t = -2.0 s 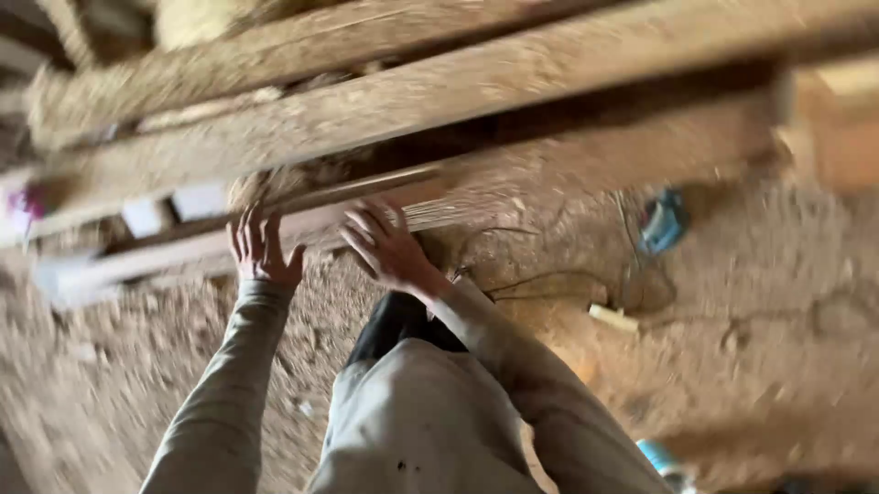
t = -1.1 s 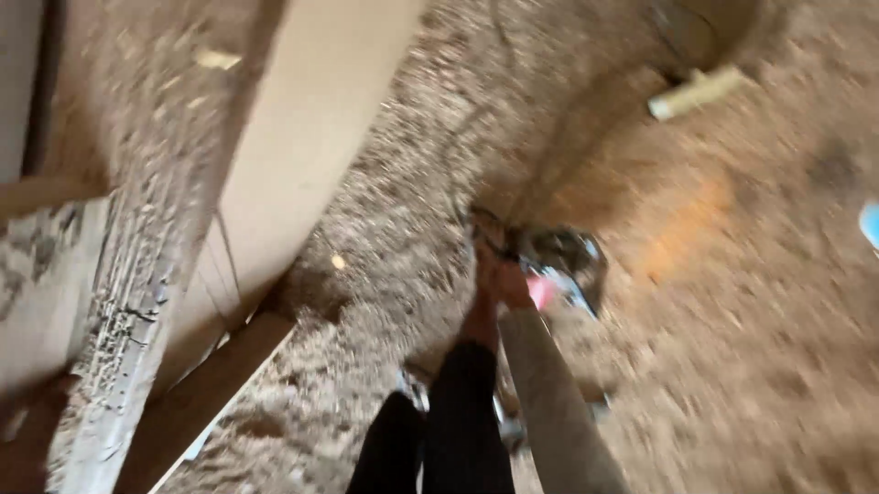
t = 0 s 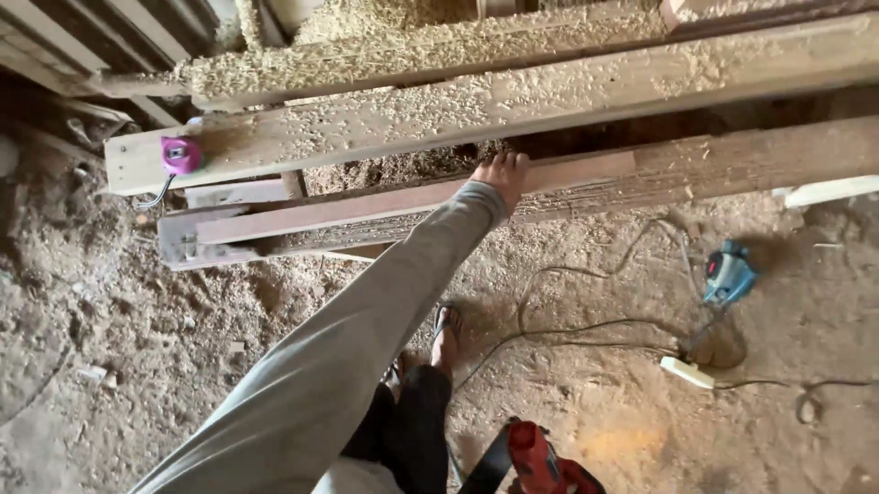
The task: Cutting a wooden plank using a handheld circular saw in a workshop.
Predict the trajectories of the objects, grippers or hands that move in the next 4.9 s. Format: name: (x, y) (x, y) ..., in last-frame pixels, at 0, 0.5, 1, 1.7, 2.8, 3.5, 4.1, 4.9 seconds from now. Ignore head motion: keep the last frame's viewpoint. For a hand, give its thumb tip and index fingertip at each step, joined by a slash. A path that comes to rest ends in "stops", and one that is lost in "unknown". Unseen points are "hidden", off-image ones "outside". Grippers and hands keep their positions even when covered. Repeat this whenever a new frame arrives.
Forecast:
red circular saw: hidden (761, 406) (589, 362) (259, 278) (230, 258) (227, 256) (233, 262) (214, 252)
narrow reddish wooden plank: (416, 199) (438, 203) (438, 194) (420, 201) stops
left hand: (518, 198)/(521, 169) (321, 239)/(307, 218) (243, 235)/(243, 220) (235, 254)/(236, 229) (190, 229)/(211, 221) (186, 224)/(206, 220) (188, 232)/(205, 222) (174, 223)/(197, 220)

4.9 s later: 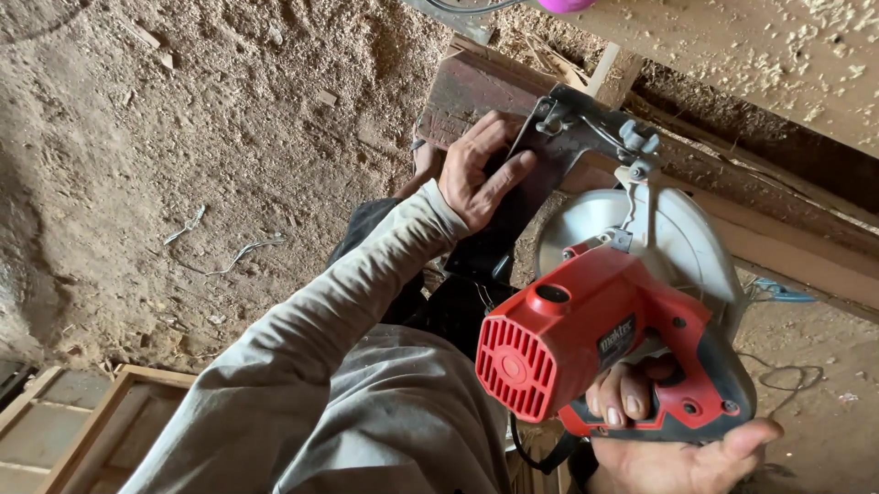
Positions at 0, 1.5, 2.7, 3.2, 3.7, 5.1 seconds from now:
red circular saw: (611, 302) (606, 298) (612, 293) (617, 287) (622, 283) (638, 272)
left hand: (526, 154)/(537, 138) (527, 149)/(535, 137) (522, 159)/(531, 140) (525, 156)/(535, 141) (529, 150)/(530, 148) (537, 133)/(518, 153)
right hand: (769, 427)/(641, 416) (778, 431)/(639, 411) (784, 419)/(645, 408) (795, 416)/(651, 404) (803, 411)/(654, 399) (830, 414)/(687, 366)

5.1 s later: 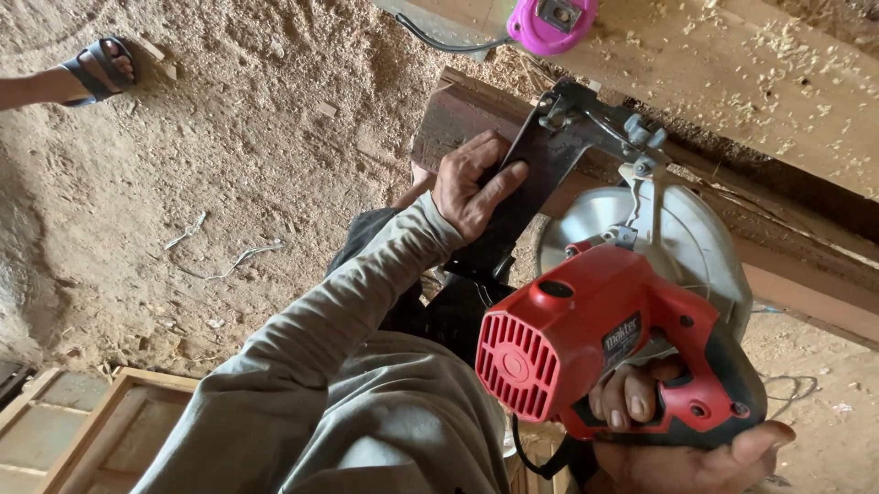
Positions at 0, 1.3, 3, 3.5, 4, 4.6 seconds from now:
red circular saw: (611, 299) (644, 286) (629, 270) (634, 266) (621, 285) (554, 409)
narrow reddish wooden plank: (810, 288) (810, 288) hidden hidden hidden (748, 282)
left hand: (518, 165)/(502, 181) (530, 149)/(507, 174) unknown
right hand: (782, 440)/(657, 388) (819, 439)/(694, 315) (752, 302)/(730, 319) (749, 295)/(721, 313) (729, 447)/(699, 341) (599, 433)/(571, 433)

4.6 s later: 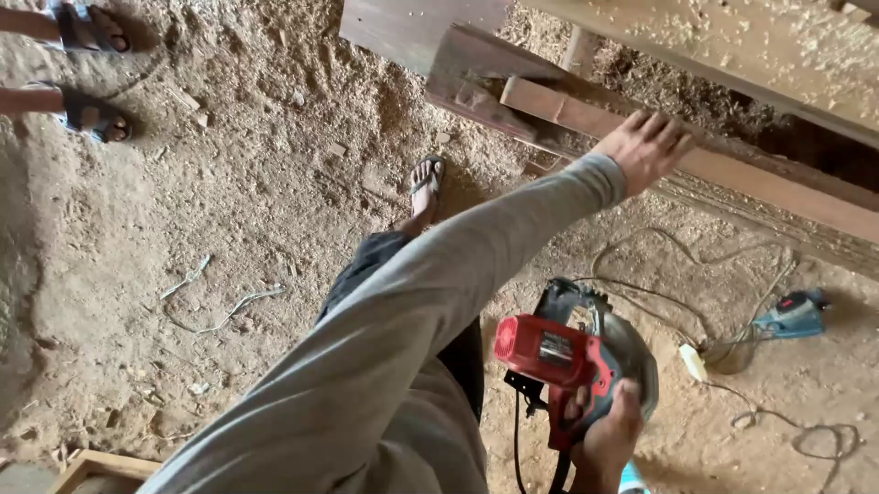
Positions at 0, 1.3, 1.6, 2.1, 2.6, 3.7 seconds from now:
red circular saw: (574, 364) (598, 377) (596, 377) (594, 378) (600, 383) (590, 190)
narrow reddish wooden plank: (728, 172) (759, 168) (760, 178) (761, 167) (740, 172) (752, 175)
left hand: (651, 154)/(700, 131) (669, 166)/(704, 116) (671, 155)/(693, 124) (679, 138)/(697, 128) (646, 136)/(673, 117) (513, 101)/(521, 68)
right hand: (626, 381)/(596, 385) (669, 398)/(631, 390) (662, 397)/(628, 390) (660, 401)/(623, 388) (671, 417)/(625, 393) (736, 227)/(639, 184)

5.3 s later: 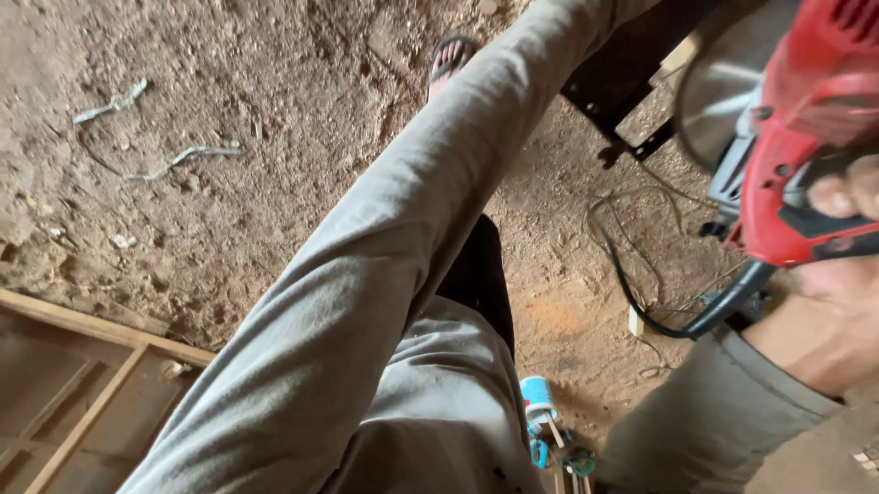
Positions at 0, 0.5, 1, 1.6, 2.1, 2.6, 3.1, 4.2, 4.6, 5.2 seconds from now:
red circular saw: hidden (800, 84) (792, 93) (819, 78) (837, 68) (833, 75) (842, 70) (852, 64) (859, 58) (850, 62)

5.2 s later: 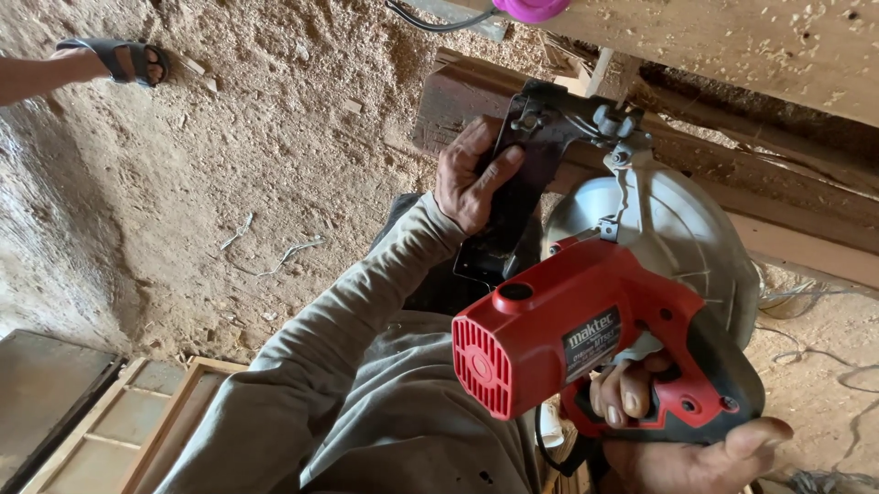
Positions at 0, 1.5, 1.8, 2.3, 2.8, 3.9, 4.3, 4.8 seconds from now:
red circular saw: (604, 295) (611, 288) (614, 287) (616, 284) (621, 276) (631, 269) (629, 264) (630, 261)
left hand: (514, 149)/(515, 151) (511, 157)/(520, 144) (511, 154)/(524, 139) (513, 150)/(519, 145) (517, 141)/(500, 158) (523, 128)/(492, 160) (522, 129)/(486, 159) (521, 128)/(484, 155)
right hand: (779, 434)/(640, 383) (786, 431)/(649, 382) (794, 425)/(650, 394) (801, 423)/(655, 369) (804, 420)/(655, 370) (818, 418)/(662, 398) (842, 412)/(675, 392) (842, 418)/(709, 272)

